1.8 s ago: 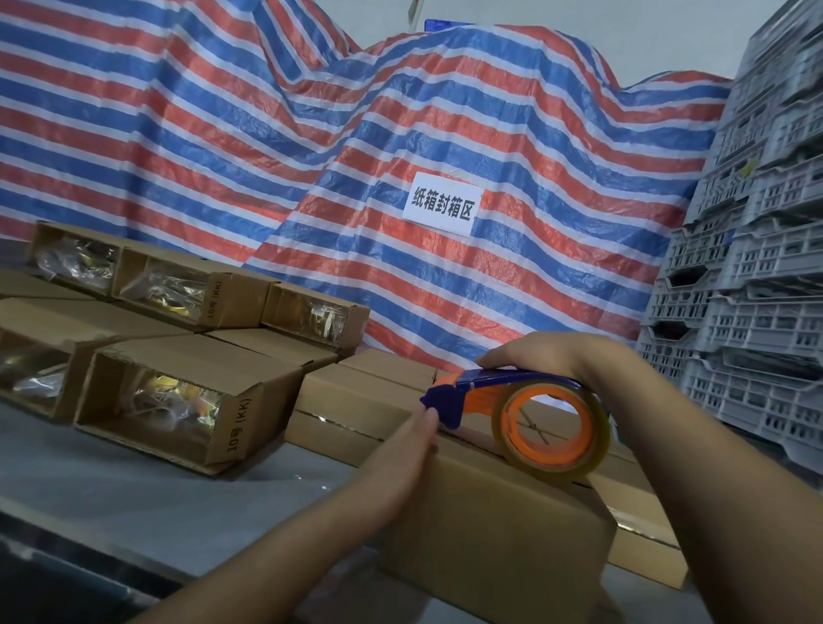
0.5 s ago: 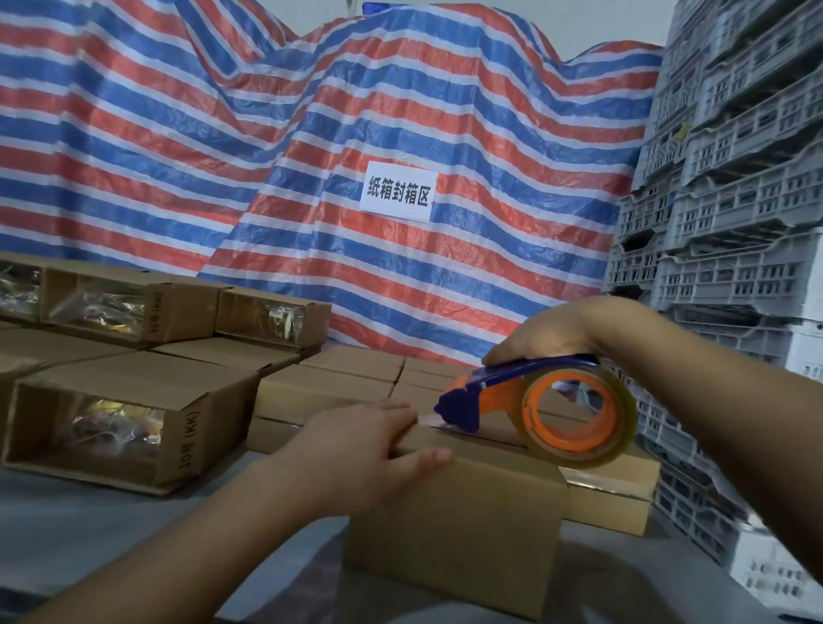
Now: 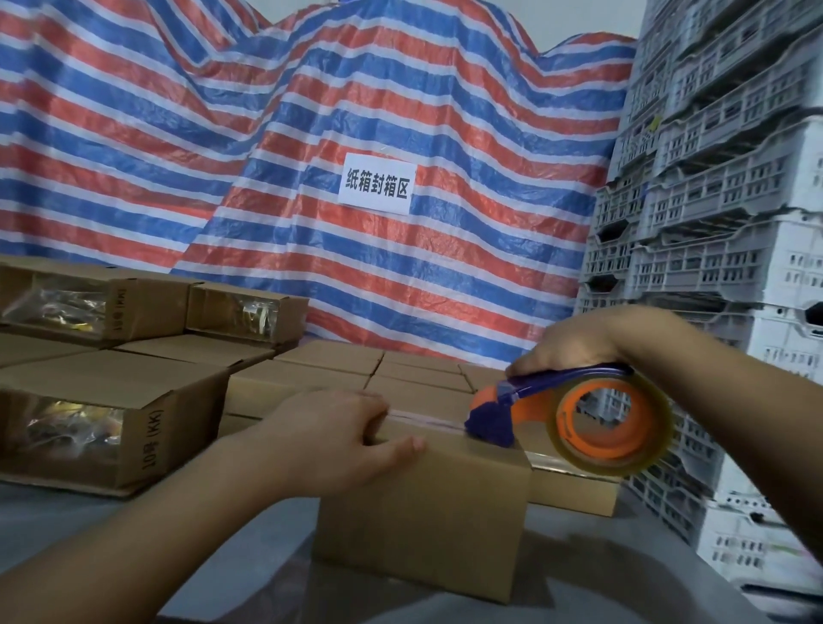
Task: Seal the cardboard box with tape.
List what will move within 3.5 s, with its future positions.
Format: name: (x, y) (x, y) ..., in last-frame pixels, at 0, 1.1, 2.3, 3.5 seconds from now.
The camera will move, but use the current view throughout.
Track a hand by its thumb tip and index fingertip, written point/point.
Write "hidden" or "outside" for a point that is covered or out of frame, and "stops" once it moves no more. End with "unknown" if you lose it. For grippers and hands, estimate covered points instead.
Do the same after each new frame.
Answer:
orange and blue tape dispenser: (581, 414) (648, 465) (673, 527) (667, 529)
left hand: (430, 442)/(398, 425) (549, 498)/(512, 446) (544, 488)/(532, 443) (519, 478)/(513, 402)
right hand: (526, 390)/(505, 392) (560, 407)/(618, 434) (598, 454)/(628, 488) (504, 346)/(466, 362)

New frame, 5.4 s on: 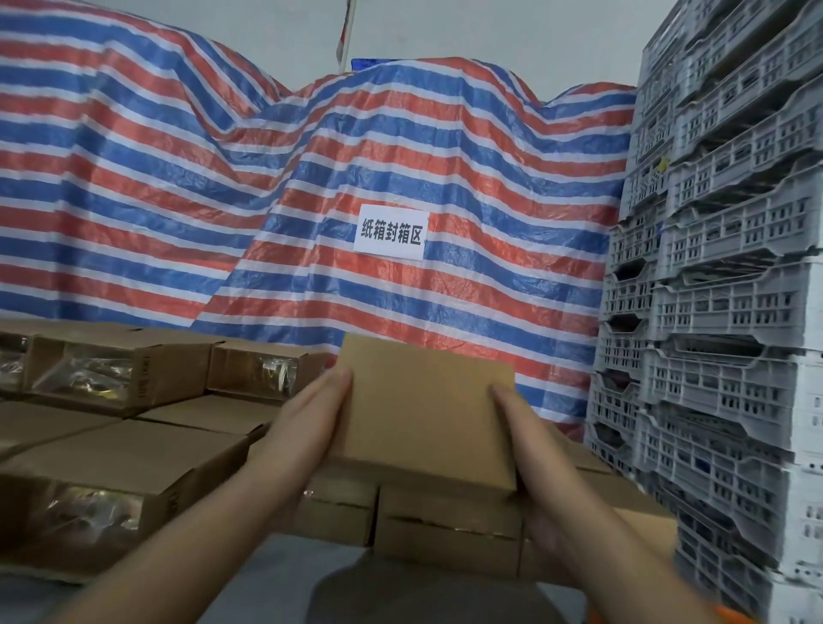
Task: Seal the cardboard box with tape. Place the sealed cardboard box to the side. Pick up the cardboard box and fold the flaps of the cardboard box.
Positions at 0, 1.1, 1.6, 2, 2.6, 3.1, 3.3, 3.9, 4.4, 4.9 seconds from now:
small brown cardboard box: (424, 414) (368, 373) (363, 381) stops
small brown cardboard box: (118, 367) (118, 367) (118, 367) (118, 367) (118, 367) (155, 392) (148, 392) (150, 381) (211, 302) (348, 262)
left hand: (347, 365)/(363, 369) (349, 341)/(344, 350) (350, 335)/(346, 341) (299, 275)/(291, 289) (77, 321)/(121, 272) (68, 351)/(111, 306) (64, 352)/(102, 319) (72, 327)/(90, 316) (111, 204)/(119, 212) (239, 113)/(238, 104)
right hand: (485, 380)/(466, 400) (396, 358)/(390, 366) (400, 360)/(402, 378) (394, 295)/(393, 307) (143, 285)/(168, 287) (97, 358)/(155, 320) (114, 367)/(144, 352) (148, 333)/(147, 335) (238, 231)/(232, 240) (408, 82)/(376, 132)

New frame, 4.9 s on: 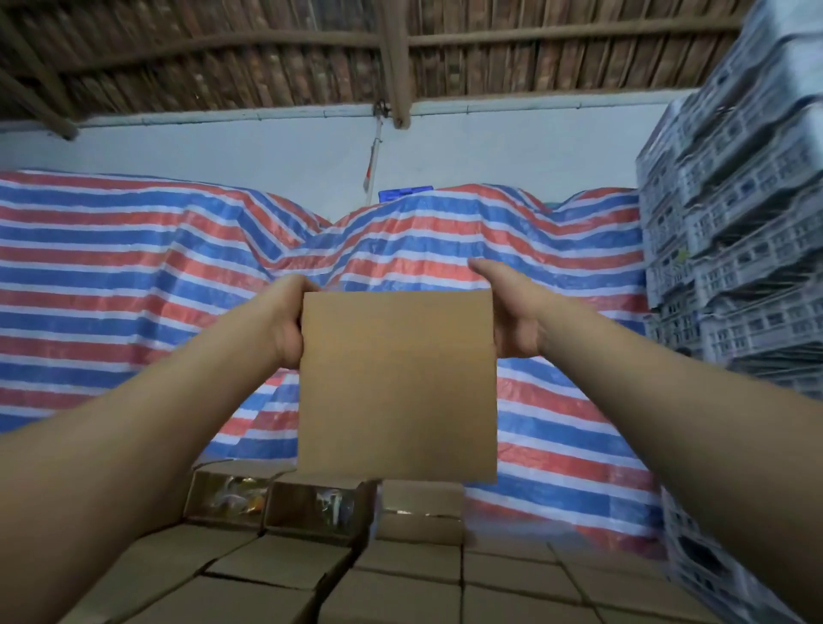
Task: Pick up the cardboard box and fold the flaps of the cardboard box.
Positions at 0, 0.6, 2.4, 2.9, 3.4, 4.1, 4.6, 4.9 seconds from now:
small brown cardboard box: (399, 386) outside outside outside outside outside outside outside
left hand: (329, 305)/(331, 303) (471, 523)/(482, 535) outside outside outside/(496, 623) outside outside outside/(476, 609)
right hand: (460, 264)/(439, 308) (627, 459)/(575, 508) (630, 619)/(594, 611) unknown

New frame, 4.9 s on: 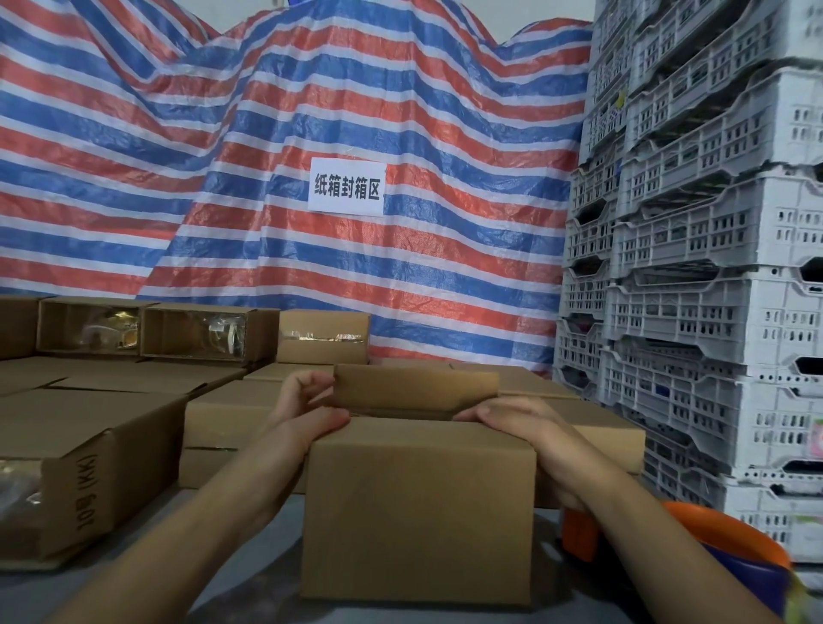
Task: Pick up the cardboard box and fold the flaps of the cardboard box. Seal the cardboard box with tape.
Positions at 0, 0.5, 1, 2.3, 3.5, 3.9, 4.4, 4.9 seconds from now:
orange and blue tape dispenser: (701, 551) (701, 551) (701, 551) (701, 551) (628, 522) (526, 326) (467, 357) (468, 356)
left hand: (349, 411)/(346, 379) (345, 412)/(360, 380) (339, 406)/(355, 407) (484, 476)/(445, 404) (435, 419)/(438, 411) (399, 326)/(431, 386) (363, 320)/(387, 340) (381, 326)/(387, 331)
right hand: (474, 410)/(452, 414) (471, 405)/(451, 416) (482, 377)/(493, 400) (503, 362)/(472, 399) (601, 486)/(671, 529) (508, 235)/(495, 297) (419, 276)/(429, 329) (421, 277)/(433, 323)

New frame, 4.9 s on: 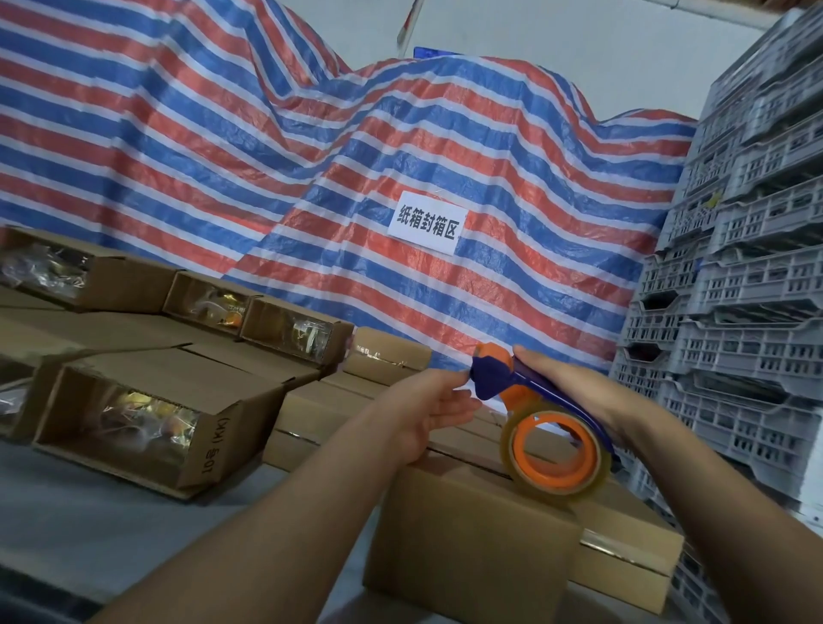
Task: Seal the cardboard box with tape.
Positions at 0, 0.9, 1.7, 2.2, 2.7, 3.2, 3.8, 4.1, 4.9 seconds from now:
orange and blue tape dispenser: (543, 425) (556, 433) (537, 435) (536, 439) (535, 440) (549, 440) (607, 465) (612, 473) (687, 515)
small brown cardboard box: (473, 540) (473, 540) (473, 540) (477, 540) (478, 535) (481, 543) (491, 548) (484, 555) (494, 550)
left hand: (474, 379)/(472, 381) (411, 405)/(418, 398) (380, 435)/(378, 440) (391, 452)/(387, 472) (402, 400)/(403, 428) (418, 430)/(411, 447) (463, 402)/(450, 413) (518, 512)/(489, 461) (597, 550)/(554, 487)
right hand: (514, 345)/(511, 384) (503, 366)/(524, 405) (466, 375)/(494, 408) (464, 380)/(492, 409) (464, 382)/(490, 410) (469, 390)/(510, 416) (517, 423)/(557, 436) (525, 422)/(566, 446) (586, 469)/(618, 482)

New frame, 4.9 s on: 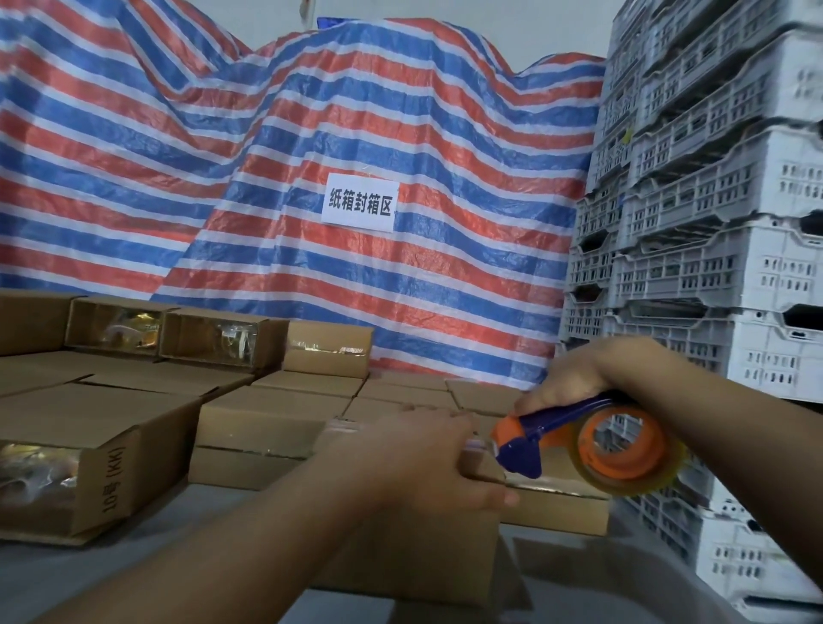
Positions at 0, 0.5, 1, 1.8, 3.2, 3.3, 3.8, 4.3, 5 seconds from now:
orange and blue tape dispenser: (598, 441) (641, 428) (586, 526) (607, 561) (607, 561) (607, 561) (607, 561) hidden hidden
small brown cardboard box: (409, 521) (406, 525) (400, 524) (404, 525) (398, 515) (397, 521) (445, 299) (426, 314) (409, 355)
left hand: (513, 496)/(479, 442) (506, 511)/(493, 446) (504, 508)/(492, 437) (506, 508)/(501, 433) (331, 456)/(328, 442) (330, 456)/(331, 446) (385, 254)/(376, 273) (394, 283)/(383, 294) (387, 324)/(373, 326)
right hand: (507, 418)/(546, 423) (549, 386)/(577, 401) (514, 485)/(544, 468) (548, 362)/(519, 407) (429, 518)/(468, 444) (433, 516)/(467, 445) (492, 275)/(495, 299) (453, 299)/(449, 312) (432, 339)/(434, 348)

